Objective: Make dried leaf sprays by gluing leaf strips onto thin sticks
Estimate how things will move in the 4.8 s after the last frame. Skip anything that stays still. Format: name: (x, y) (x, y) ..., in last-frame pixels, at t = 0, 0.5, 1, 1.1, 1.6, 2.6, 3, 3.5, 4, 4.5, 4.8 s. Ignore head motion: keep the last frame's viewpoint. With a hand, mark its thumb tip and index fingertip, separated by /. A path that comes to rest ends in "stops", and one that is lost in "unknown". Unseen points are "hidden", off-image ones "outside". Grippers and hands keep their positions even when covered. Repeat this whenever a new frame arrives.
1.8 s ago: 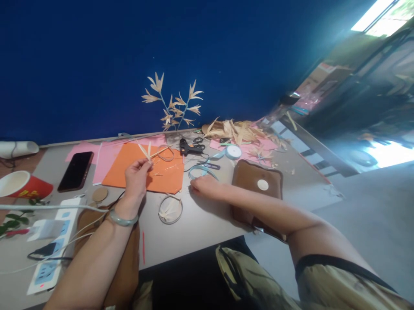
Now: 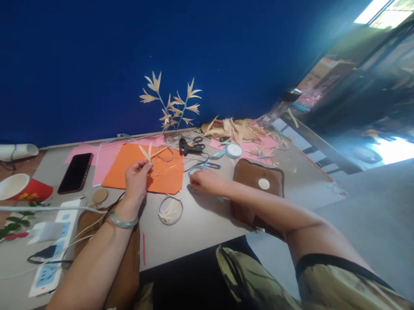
dried leaf strip cluster: (147, 153) (146, 154) (148, 154) (148, 154) (150, 154) (145, 153) (145, 153) (140, 152) (139, 153) (133, 151) (131, 151)
light blue ribbon: (197, 173) (198, 171) (194, 175) (195, 176) (189, 173) (188, 178) (188, 176) stops
left hand: (152, 163)/(149, 162) (152, 163)/(149, 162) (152, 163)/(150, 162) (153, 163)/(150, 162) (154, 163)/(153, 163) (150, 162)/(148, 162) (150, 161)/(147, 161) (147, 160)/(144, 161) (145, 161)/(142, 160) (140, 159)/(138, 159) (139, 158)/(137, 159)
right hand: (195, 184)/(193, 185) (189, 184)/(188, 184) (195, 176)/(193, 177) (195, 174)/(194, 176) (192, 179)/(193, 178) (192, 184)/(190, 181) (190, 181)/(191, 181) (199, 188)/(195, 183) (193, 199)/(187, 196) (179, 176)/(177, 174) (166, 164)/(161, 161)

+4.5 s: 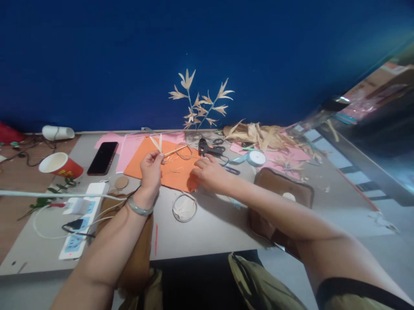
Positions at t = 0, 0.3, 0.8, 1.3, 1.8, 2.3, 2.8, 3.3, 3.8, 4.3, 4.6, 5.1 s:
dried leaf strip cluster: (158, 146) (157, 145) (160, 145) (162, 147) (162, 146) (164, 147) (168, 147) (174, 148) stops
pale dried leaf strip: hidden hidden hidden hidden hidden hidden (184, 169) (189, 153) (186, 185) (185, 201) hidden hidden
left hand: (163, 154)/(161, 153) (162, 153)/(160, 153) (165, 153)/(162, 154) (168, 155)/(164, 155) (167, 154)/(164, 155) (169, 155)/(165, 156) (172, 157)/(169, 157) (178, 158)/(174, 158) stops
right hand: (198, 176)/(196, 174) (187, 162)/(182, 158) (202, 187)/(200, 186) (201, 180)/(200, 178) (195, 194)/(193, 196) (190, 196)/(192, 194) (186, 172)/(189, 174) (187, 152)/(191, 155) (188, 184)/(189, 186) (198, 198)/(198, 203) (195, 203)/(196, 206) (195, 197)/(197, 200)

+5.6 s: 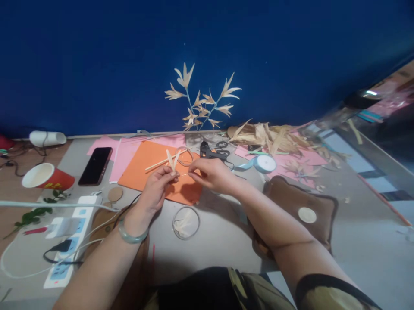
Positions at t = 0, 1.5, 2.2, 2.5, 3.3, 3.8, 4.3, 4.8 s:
dried leaf strip cluster: (173, 162) (176, 164) (180, 165) stops
pale dried leaf strip: (186, 174) (184, 166) (188, 164) (188, 164) (186, 166) hidden hidden hidden
right hand: (192, 173)/(191, 175) (183, 168)/(185, 173) (185, 168)/(188, 172) (185, 168)/(188, 173) (184, 169)/(187, 175) stops

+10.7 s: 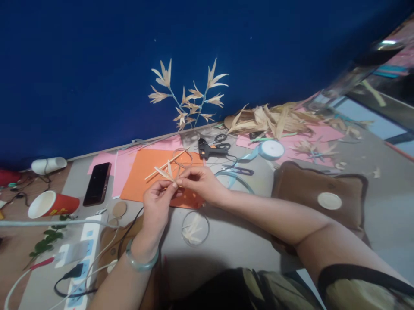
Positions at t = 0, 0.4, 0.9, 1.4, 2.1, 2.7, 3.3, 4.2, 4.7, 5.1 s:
dried leaf strip cluster: (169, 174) (163, 173) (157, 171) (149, 169) (153, 167) (179, 176) (175, 173) (157, 170) stops
black hot glue gun: (210, 150) (210, 150) (207, 149) (196, 148) (186, 178) (189, 162) (192, 160) (177, 189) stops
left hand: (177, 182)/(175, 186) (173, 180)/(170, 183) (166, 179)/(165, 182) (156, 176)/(157, 180) (157, 177)/(159, 184) (181, 186)/(180, 191) (176, 183)/(175, 189) (159, 179)/(160, 183) stops
right hand: (175, 181)/(178, 184) (197, 166)/(195, 161) (210, 153)/(210, 146) (209, 154)/(204, 146) (188, 184)/(193, 178) (180, 185)/(185, 180) (183, 173)/(187, 174) (190, 195)/(196, 192) stops

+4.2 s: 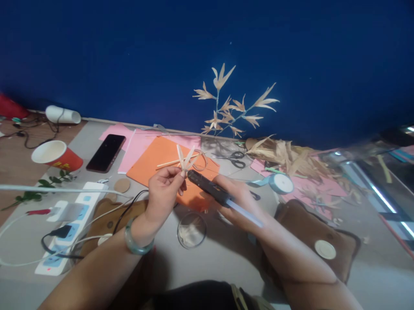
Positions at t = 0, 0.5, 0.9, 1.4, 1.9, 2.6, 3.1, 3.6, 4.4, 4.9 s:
dried leaf strip cluster: (185, 162) (186, 162) (187, 161) (186, 162) (186, 161) (186, 162) (186, 162) (185, 161) (188, 164) (197, 171)
black hot glue gun: (210, 188) (211, 187) (211, 187) (211, 187) (211, 187) (212, 186) (213, 186) (213, 186) (227, 165) (235, 164)
left hand: (185, 171)/(183, 175) (186, 171)/(184, 175) (186, 171)/(184, 175) (186, 172)/(184, 175) (186, 172)/(184, 176) (186, 172)/(184, 175) (186, 172)/(184, 176) (187, 172)/(183, 176) (192, 176)/(187, 180) (201, 183)/(195, 186)
right hand: (208, 197)/(216, 197) (209, 195)/(219, 197) (209, 196)/(219, 197) (210, 195)/(221, 197) (210, 195)/(221, 197) (212, 195)/(221, 196) (213, 195)/(223, 197) (211, 194)/(221, 197) (220, 171)/(217, 161) (205, 182)/(205, 186)

